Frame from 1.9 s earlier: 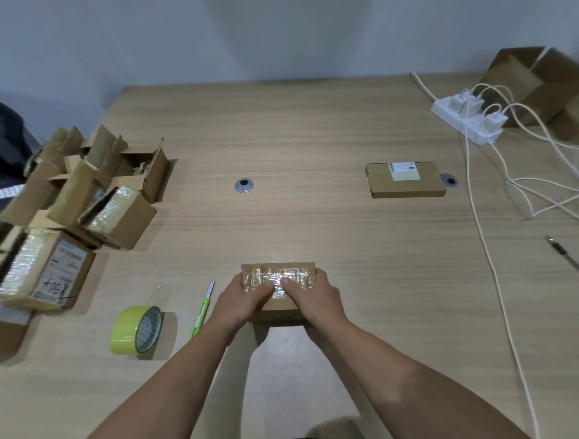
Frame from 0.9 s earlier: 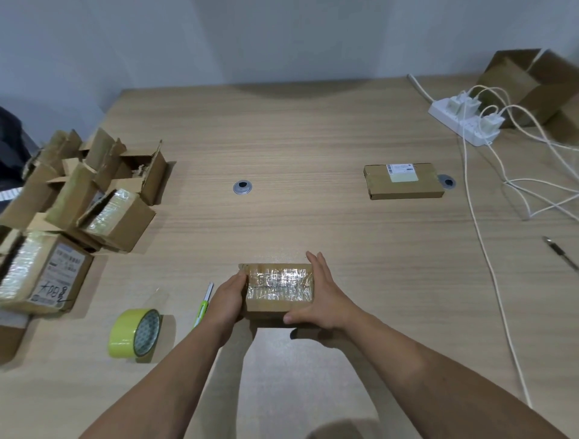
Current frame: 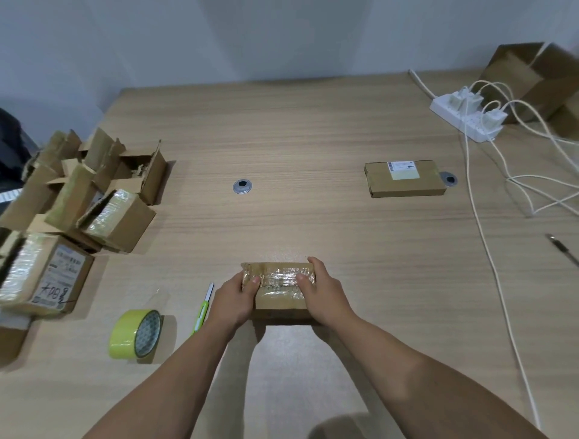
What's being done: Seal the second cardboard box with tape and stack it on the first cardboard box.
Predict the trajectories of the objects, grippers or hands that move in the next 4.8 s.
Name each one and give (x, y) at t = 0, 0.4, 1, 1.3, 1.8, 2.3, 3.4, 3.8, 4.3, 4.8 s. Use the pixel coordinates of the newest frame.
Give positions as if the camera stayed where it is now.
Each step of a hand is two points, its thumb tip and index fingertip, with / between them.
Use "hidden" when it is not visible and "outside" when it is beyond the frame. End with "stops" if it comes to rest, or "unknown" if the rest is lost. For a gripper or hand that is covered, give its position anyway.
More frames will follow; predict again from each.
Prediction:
taped cardboard box with round logo: (279, 289) (279, 291) (277, 291) (276, 292) (281, 282) (278, 274) (277, 275) (272, 276) (278, 292) (277, 292)
left hand: (257, 274)/(260, 276) (248, 274)/(261, 278) (245, 275)/(253, 290) (238, 274)/(257, 282) (239, 272)/(230, 261) (260, 260)/(257, 268) (247, 255)/(248, 277) (222, 261)/(241, 266) (263, 275)/(257, 274) (244, 279)/(250, 269)
right hand: (300, 272)/(308, 257) (304, 269)/(314, 251) (305, 268)/(310, 258) (310, 266)/(308, 247) (304, 261)/(296, 269) (281, 252)/(298, 263) (299, 246)/(302, 270) (313, 251)/(311, 258) (283, 274)/(309, 271) (302, 269)/(305, 284)

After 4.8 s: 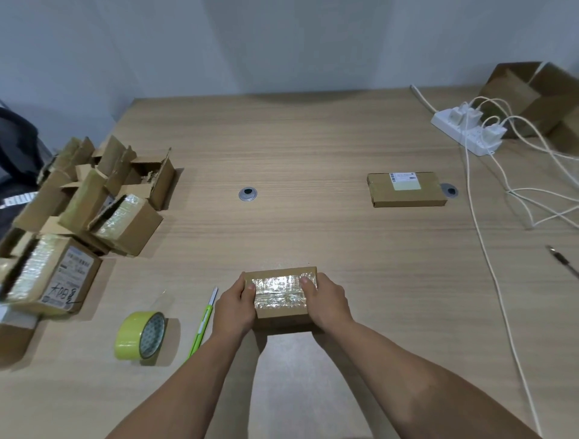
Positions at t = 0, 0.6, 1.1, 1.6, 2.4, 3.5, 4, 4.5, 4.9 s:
taped cardboard box with round logo: (280, 297) (283, 302) (284, 307) (299, 282) (405, 227) (404, 175) (410, 173) stops
left hand: (248, 283)/(254, 274) (243, 288)/(239, 276) (240, 292)/(252, 296) (258, 274)/(270, 279) (386, 212)/(396, 222) (388, 160)/(392, 178) (392, 158)/(403, 167) (374, 208)/(361, 206) (279, 280)/(264, 270)
right hand: (305, 274)/(308, 289) (315, 278)/(318, 305) (321, 291)/(312, 295) (342, 273)/(335, 274) (469, 208)/(457, 232) (455, 154)/(454, 174) (464, 159)/(459, 168) (422, 206)/(413, 219) (311, 275)/(310, 259)

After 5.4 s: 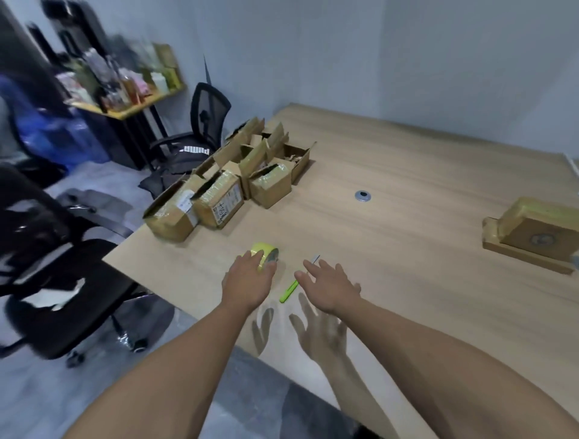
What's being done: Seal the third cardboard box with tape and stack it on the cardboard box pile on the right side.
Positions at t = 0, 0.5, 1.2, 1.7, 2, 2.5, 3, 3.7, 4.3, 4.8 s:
small cardboard box with old tape on flaps: (271, 183) (271, 183) (271, 183) (273, 185) (272, 187) (306, 202) (362, 237) (366, 252) (372, 266) (372, 268)
left hand: (272, 259)/(262, 250) (242, 228)/(234, 223) (250, 184)/(249, 186) (260, 166)/(255, 166) (259, 171)/(256, 173) (285, 183)/(292, 186) (346, 218)/(355, 227) (339, 242)/(344, 250) (354, 231)/(366, 241) (356, 231)/(363, 243)
right hand: (297, 269)/(303, 260) (268, 227)/(275, 224) (275, 194)/(279, 199) (274, 170)/(274, 180) (275, 173)/(273, 178) (312, 193)/(304, 191) (374, 228)/(362, 231) (401, 220)/(392, 224) (409, 264)/(396, 263) (416, 270)/(410, 268)

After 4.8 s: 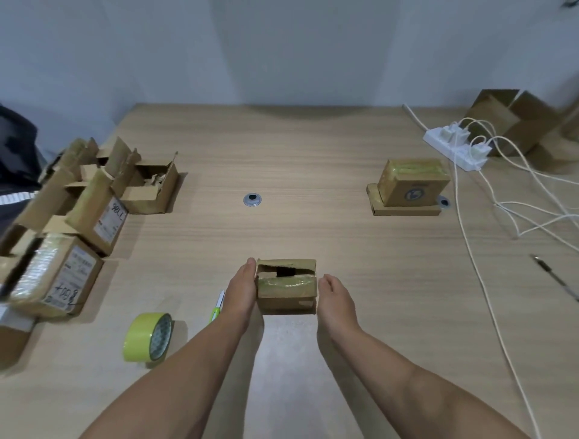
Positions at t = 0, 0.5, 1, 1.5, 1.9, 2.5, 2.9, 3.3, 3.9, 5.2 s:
small cardboard box with old tape on flaps: (287, 284) (284, 284) (284, 284) (284, 284) (284, 284) (284, 284) (284, 284) (262, 282) (282, 299) (292, 314)
yellow-green tape roll: (148, 338) (148, 338) (148, 338) (148, 338) (155, 338) (161, 338) (162, 321) (192, 287) (235, 303) (275, 307)
left hand: (253, 258)/(266, 267) (215, 269)/(220, 269) (107, 288)/(122, 287) (128, 305)/(140, 316) (151, 305)/(153, 309) (155, 309)/(160, 308) (158, 289)/(161, 289) (189, 252)/(193, 255) (263, 274)/(266, 279) (305, 285)/(296, 285)
right hand: (327, 278)/(321, 273) (247, 275)/(246, 263) (182, 301)/(185, 287) (177, 305)/(177, 320) (169, 311)/(169, 314) (164, 310)/(160, 306) (173, 290)/(166, 291) (256, 271)/(258, 254) (296, 291)/(290, 285) (318, 281)/(325, 301)

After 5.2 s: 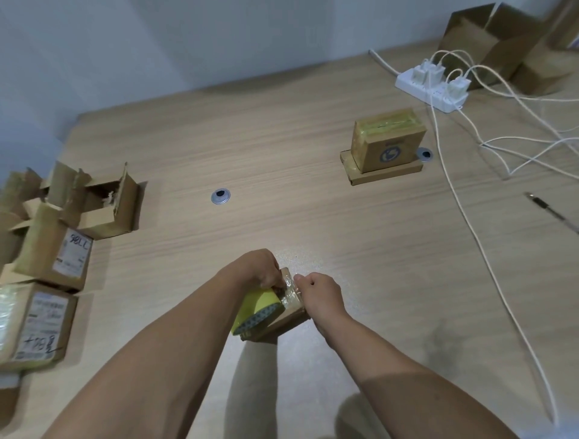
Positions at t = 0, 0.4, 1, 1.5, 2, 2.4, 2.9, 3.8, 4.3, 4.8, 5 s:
small cardboard box with old tape on flaps: (282, 310) (283, 311) (282, 310) (271, 330) (272, 319) (263, 315) (259, 321) (259, 334) (259, 333) (265, 330) (268, 328)
yellow-green tape roll: (258, 311) (257, 311) (259, 311) (250, 316) (242, 314) (213, 339) (208, 361) (218, 363) (218, 363) (213, 356) (216, 352)
left hand: (284, 282)/(276, 283) (283, 283)/(274, 283) (282, 283)/(275, 282) (271, 270)/(263, 280) (236, 306)/(227, 325) (221, 316)/(198, 340) (222, 325)/(201, 355) (228, 333)/(218, 354) (230, 338)/(215, 364) (219, 336)/(216, 346) (217, 333)/(216, 339)
right hand: (298, 274)/(307, 295) (296, 278)/(306, 293) (300, 277)/(301, 298) (282, 271)/(274, 275) (279, 272)/(272, 276) (275, 278)/(270, 283) (275, 283)/(262, 267) (254, 290)/(259, 295) (256, 289)/(263, 298) (261, 286)/(265, 282) (262, 282)/(271, 272)

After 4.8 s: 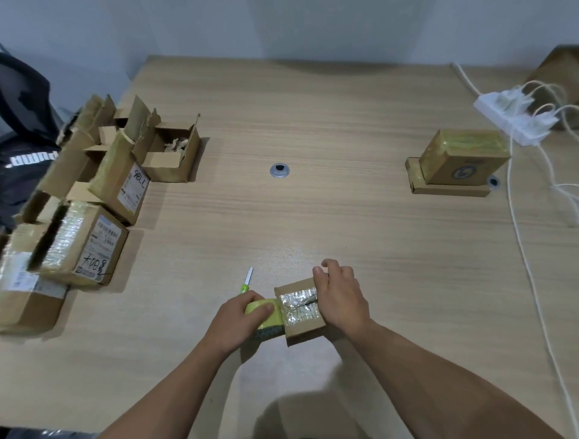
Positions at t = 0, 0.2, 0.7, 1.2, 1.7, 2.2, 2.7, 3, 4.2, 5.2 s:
small cardboard box with old tape on flaps: (302, 310) (304, 308) (319, 303) (354, 305) (356, 314) (356, 299) (348, 294) (344, 293) (342, 294) (356, 286)
yellow-green tape roll: (264, 320) (265, 317) (276, 304) (345, 295) (356, 290) (347, 286) (321, 288) (307, 289) (304, 289) (336, 274)
left hand: (272, 303)/(266, 312) (268, 299)/(265, 305) (275, 293)/(273, 301) (337, 291)/(319, 299) (354, 276)/(333, 290) (358, 276)/(332, 285) (336, 273)/(314, 285) (327, 273)/(299, 284) (316, 281)/(304, 280) (338, 266)/(330, 269)
right hand: (319, 266)/(318, 264) (322, 263)/(326, 256) (345, 263)/(344, 282) (369, 272)/(362, 278) (357, 257)/(346, 268) (367, 269)/(357, 272) (368, 266)/(358, 272) (368, 267)/(357, 271) (339, 275)/(354, 268) (370, 258)/(367, 253)

